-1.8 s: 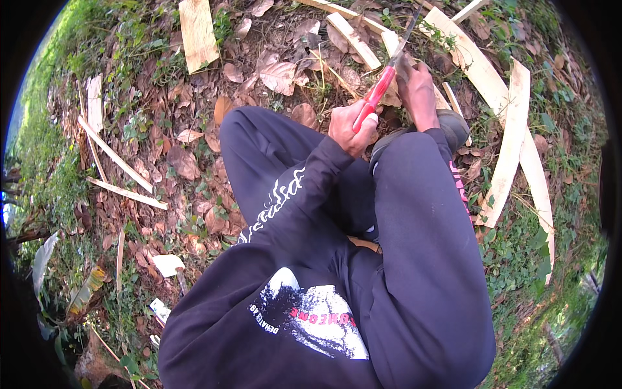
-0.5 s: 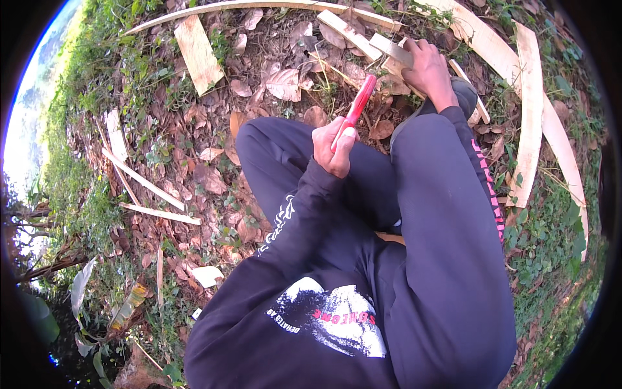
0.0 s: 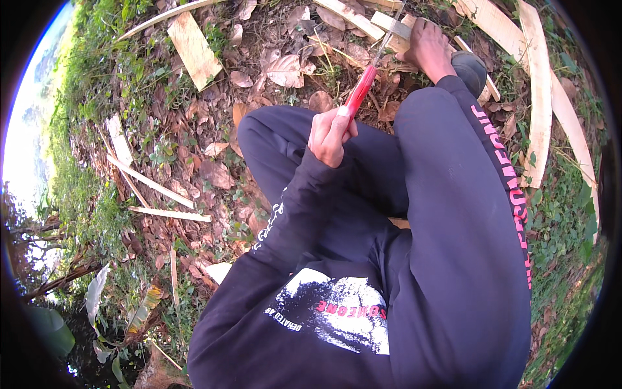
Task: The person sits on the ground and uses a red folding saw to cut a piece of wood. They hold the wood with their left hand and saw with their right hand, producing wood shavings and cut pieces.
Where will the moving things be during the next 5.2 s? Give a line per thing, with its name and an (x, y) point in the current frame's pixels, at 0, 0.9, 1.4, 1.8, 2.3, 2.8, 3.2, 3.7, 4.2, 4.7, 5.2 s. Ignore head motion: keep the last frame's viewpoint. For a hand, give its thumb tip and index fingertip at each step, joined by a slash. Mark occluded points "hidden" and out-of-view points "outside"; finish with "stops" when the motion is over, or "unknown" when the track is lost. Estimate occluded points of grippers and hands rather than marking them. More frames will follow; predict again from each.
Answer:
red-handled hand saw: (370, 70) (378, 47) (372, 47) (387, 27) (384, 30) (385, 39) (378, 63) (391, 19) (392, 14) (394, 11) (393, 8)
left hand: (347, 111)/(354, 129) (347, 83)/(354, 110) (347, 83)/(353, 110) (359, 64)/(365, 87) (358, 65)/(365, 92) (359, 77)/(365, 100) (355, 106)/(358, 128) (375, 51)/(379, 71) (366, 47)/(370, 76) (369, 43)/(371, 73) (370, 41)/(374, 70)

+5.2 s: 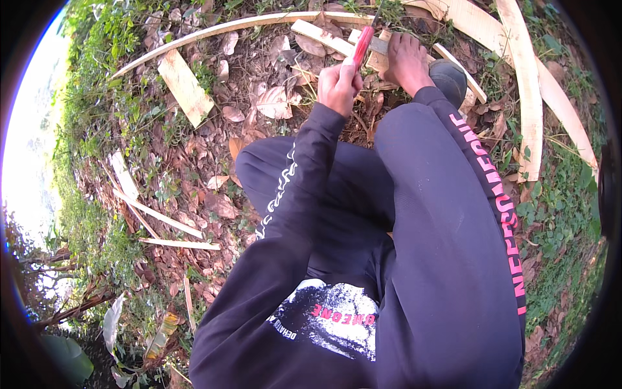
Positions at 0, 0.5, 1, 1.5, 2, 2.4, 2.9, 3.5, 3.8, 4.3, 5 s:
red-handled hand saw: (368, 30) (370, 33) outside (313, 117) (340, 112) (339, 115) (340, 126) (349, 95) (337, 128) (338, 124) (343, 101)
left hand: (350, 68)/(357, 95) (350, 67)/(359, 91) (273, 57)/(299, 77) (291, 184)/(305, 195) (318, 167)/(330, 179) (323, 159)/(325, 179) (326, 162)/(327, 188) (339, 128)/(337, 157) (324, 157)/(325, 186) (326, 151)/(326, 181) (325, 136)/(322, 166)
right hand: (392, 69)/(399, 40) (391, 71)/(397, 40) (384, 73)/(398, 39) (388, 80)/(396, 42) (385, 85)/(396, 45) (387, 81)/(397, 42) (385, 83)/(402, 47) (387, 81)/(400, 48) (386, 84)/(399, 47) (391, 76)/(399, 48) (388, 76)/(399, 45)

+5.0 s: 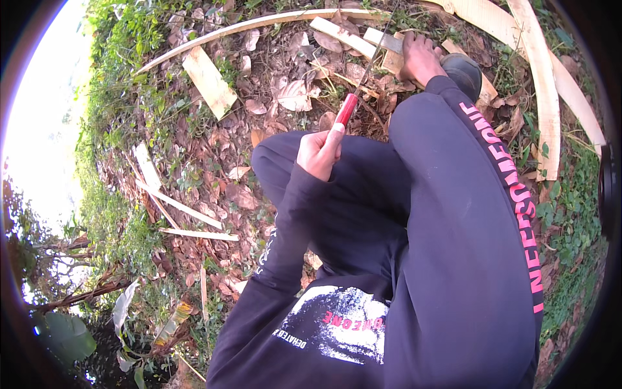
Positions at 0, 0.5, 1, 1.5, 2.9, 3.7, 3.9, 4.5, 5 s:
red-handled hand saw: (354, 94) (375, 48) (271, 87) (292, 83) (333, 72) (359, 85) (357, 88) (360, 99) (357, 111)
left hand: (337, 128)/(336, 159) (361, 78)/(360, 109) (256, 139)/(275, 164) (274, 139)/(289, 164) (311, 122)/(321, 150) (344, 121)/(347, 149) (342, 124)/(346, 151) (347, 130)/(349, 158) (346, 137)/(347, 166)
right hand: (401, 72)/(409, 40) (405, 62)/(409, 42) (395, 26)/(406, 12) (395, 8)/(403, 14) unknown

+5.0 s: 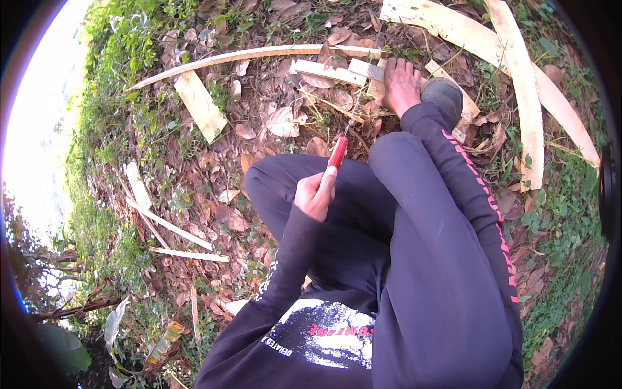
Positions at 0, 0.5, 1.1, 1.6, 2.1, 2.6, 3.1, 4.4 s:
red-handled hand saw: (344, 136) (340, 145) (359, 86) (365, 82) (364, 88) (338, 136) (352, 101) (350, 124)
left hand: (334, 161)/(335, 189) (328, 168)/(328, 197) (350, 117)/(350, 146) (357, 117)/(359, 139) (356, 127)/(359, 148) (330, 182)/(329, 193) (346, 148)/(339, 147) (342, 169)/(344, 160)

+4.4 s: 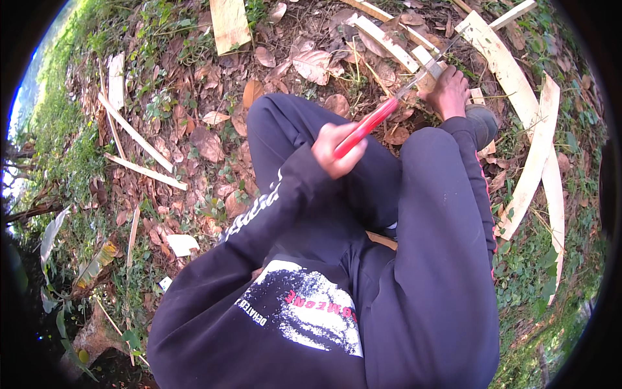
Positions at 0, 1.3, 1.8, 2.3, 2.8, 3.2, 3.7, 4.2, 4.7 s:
red-handled hand saw: (394, 101) (382, 108) (397, 97) (412, 78) (425, 63) (413, 75) (427, 70) (430, 57) (421, 78)
left hand: (366, 139)/(370, 132) (356, 148)/(363, 137) (371, 140)/(370, 136) (384, 123)/(378, 122) (394, 106)/(390, 111) (384, 119)/(380, 120) (396, 112)/(392, 112) (408, 104)/(401, 108) (391, 131)/(392, 120)

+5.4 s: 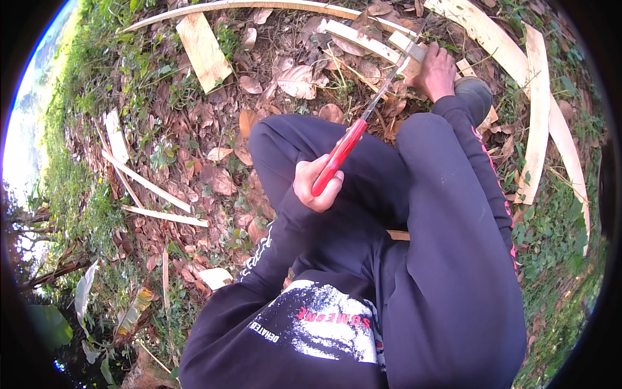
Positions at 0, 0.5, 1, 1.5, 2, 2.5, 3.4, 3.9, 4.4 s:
red-handled hand saw: (362, 122) (384, 88) (363, 104) (401, 67) (402, 61) (388, 83) (377, 104) (368, 124) (365, 125)
left hand: (341, 175)/(337, 171) (356, 152)/(354, 139) (342, 166)/(336, 163) (384, 125)/(378, 118) (384, 118)/(379, 115) (368, 137)/(368, 134) (359, 155)/(362, 146) (355, 167)/(360, 159) (344, 175)/(344, 173)

